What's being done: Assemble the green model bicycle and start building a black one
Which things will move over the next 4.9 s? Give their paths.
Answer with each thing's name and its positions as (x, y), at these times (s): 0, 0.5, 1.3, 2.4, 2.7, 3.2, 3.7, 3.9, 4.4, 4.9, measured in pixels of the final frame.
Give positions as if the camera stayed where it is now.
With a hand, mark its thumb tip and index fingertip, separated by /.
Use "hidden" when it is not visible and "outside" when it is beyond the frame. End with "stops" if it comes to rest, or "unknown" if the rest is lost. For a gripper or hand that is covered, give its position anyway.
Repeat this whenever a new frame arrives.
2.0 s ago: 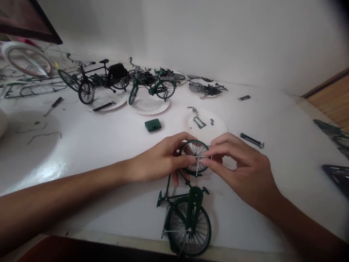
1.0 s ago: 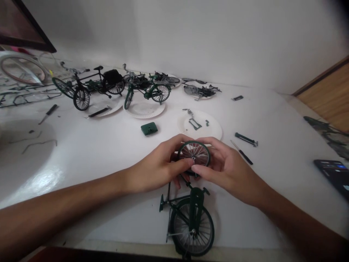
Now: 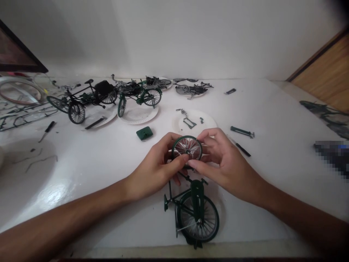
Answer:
green model bicycle: (189, 191) (189, 191) (189, 191) (194, 194) (199, 195) (206, 192) (227, 173) (237, 181) (234, 186) (235, 185)
left hand: (193, 154)/(188, 147) (192, 154)/(188, 147) (193, 155)/(188, 148) (189, 163)/(193, 146) (188, 155)/(195, 147) (191, 152)/(192, 150) (165, 129)/(167, 125) (161, 126)/(165, 124) (187, 131)/(185, 133) (188, 132)/(193, 132)
right hand: (190, 160)/(199, 143) (190, 162)/(193, 141) (189, 163)/(191, 141) (192, 167)/(186, 154) (194, 164)/(184, 150) (196, 162)/(182, 151) (213, 151)/(205, 150) (218, 163)/(207, 158) (214, 168)/(208, 163) (213, 166)/(210, 164)

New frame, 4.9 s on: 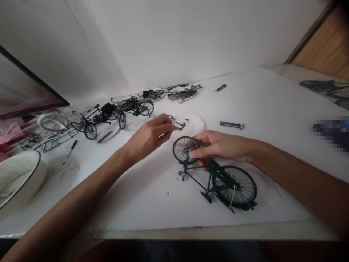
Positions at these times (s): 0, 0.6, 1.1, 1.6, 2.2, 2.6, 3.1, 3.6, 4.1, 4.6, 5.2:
left hand: (172, 133)/(178, 132) (191, 154)/(193, 152) (187, 152)/(192, 150) (187, 153)/(196, 152) (188, 154)/(191, 151) (190, 157)/(197, 153) (189, 156)/(193, 152) (190, 156)/(193, 153) (189, 155)/(192, 153) (189, 153)/(191, 154) (187, 155)/(192, 157)

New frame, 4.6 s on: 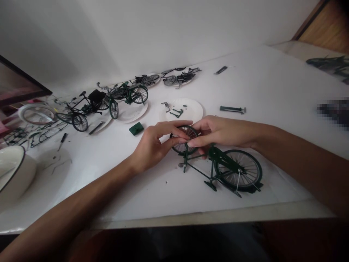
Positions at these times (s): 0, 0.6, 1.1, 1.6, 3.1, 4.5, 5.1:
green model bicycle: (213, 159) (214, 160) (214, 160) (214, 160) (216, 160) (226, 170) (229, 170)
left hand: (187, 140)/(190, 140) (186, 142)/(191, 144) (188, 143)/(192, 142) (186, 141)/(190, 143) (189, 144)/(193, 143) (195, 152)/(195, 152) (198, 161)/(197, 161)
right hand: (188, 147)/(186, 147) (188, 148)/(187, 149) (191, 147)/(188, 149) (190, 148)/(187, 149) (191, 149)/(186, 150) (199, 162)/(202, 161) (201, 161)/(197, 161)

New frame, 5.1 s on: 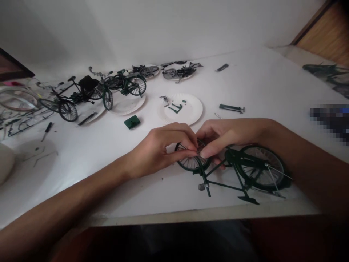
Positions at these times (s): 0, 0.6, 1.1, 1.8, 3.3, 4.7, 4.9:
green model bicycle: (230, 168) (195, 135) (176, 125) (168, 123) (182, 159) (163, 120) (164, 121)
left hand: (198, 159)/(197, 158) (167, 111)/(169, 99) (167, 110)/(168, 108) (152, 112)/(158, 115) (146, 135)/(145, 115) (144, 122)/(147, 119) (145, 123)/(147, 121)
right hand: (201, 158)/(197, 158) (191, 110)/(185, 110) (188, 106)/(190, 106) (182, 118)/(187, 106) (175, 123)/(166, 129) (186, 115)/(182, 109) (184, 118)/(181, 109)

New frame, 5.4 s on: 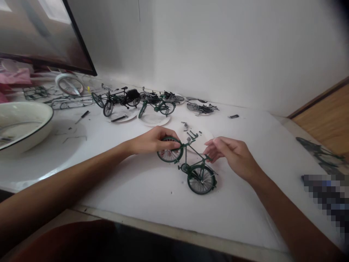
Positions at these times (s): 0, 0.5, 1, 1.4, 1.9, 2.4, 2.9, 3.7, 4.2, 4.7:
green model bicycle: (189, 164) (192, 166) (191, 169) (190, 168) (192, 177) (187, 177) (186, 175) (185, 174) (185, 174) (187, 177)
silver model handlebar: (185, 125) (185, 125) (184, 122) (185, 118) (217, 140) (209, 154) (208, 155) (209, 158) (205, 157) (204, 157)
left hand: (181, 146)/(179, 148) (185, 149)/(182, 150) (185, 156)/(184, 153) (185, 155)/(185, 152) (192, 156)/(186, 158) (192, 148)/(181, 156) (191, 143)/(180, 153) (190, 152)/(187, 153) stops
right hand: (213, 139)/(205, 147) (208, 145)/(206, 147) (186, 121)/(187, 118) (189, 123)/(186, 119) (218, 147)/(212, 140) (209, 159)/(202, 153) (208, 161)/(201, 155) (209, 164)/(202, 159) (208, 165)/(197, 151) (208, 163)/(201, 155)

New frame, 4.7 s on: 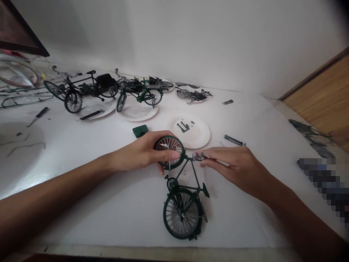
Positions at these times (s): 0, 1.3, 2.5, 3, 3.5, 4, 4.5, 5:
green model bicycle: (180, 185) (191, 172) (187, 191) (187, 191) (186, 196) (182, 182) (184, 184) (188, 185)
silver model handlebar: (200, 156) (204, 141) (186, 154) (178, 156) (178, 158) (175, 153) (179, 151) (182, 154)
tiny green handlebar grip: (193, 122) (193, 122) (193, 122) (191, 122) (198, 133) (194, 146) (192, 151) (193, 154)
left hand: (184, 156)/(181, 152) (186, 145)/(181, 146) (182, 156)/(183, 150) (180, 152)/(183, 150) (185, 154)/(184, 158) (185, 150)/(181, 152) (185, 151)/(183, 153) (186, 154)/(183, 157)
right hand: (204, 161)/(195, 153) (206, 148)/(204, 140) (191, 157)/(185, 152) (194, 122)/(191, 120) (195, 137)/(197, 133) (198, 151)/(191, 147) (195, 154)/(188, 153) (198, 156)/(197, 157)

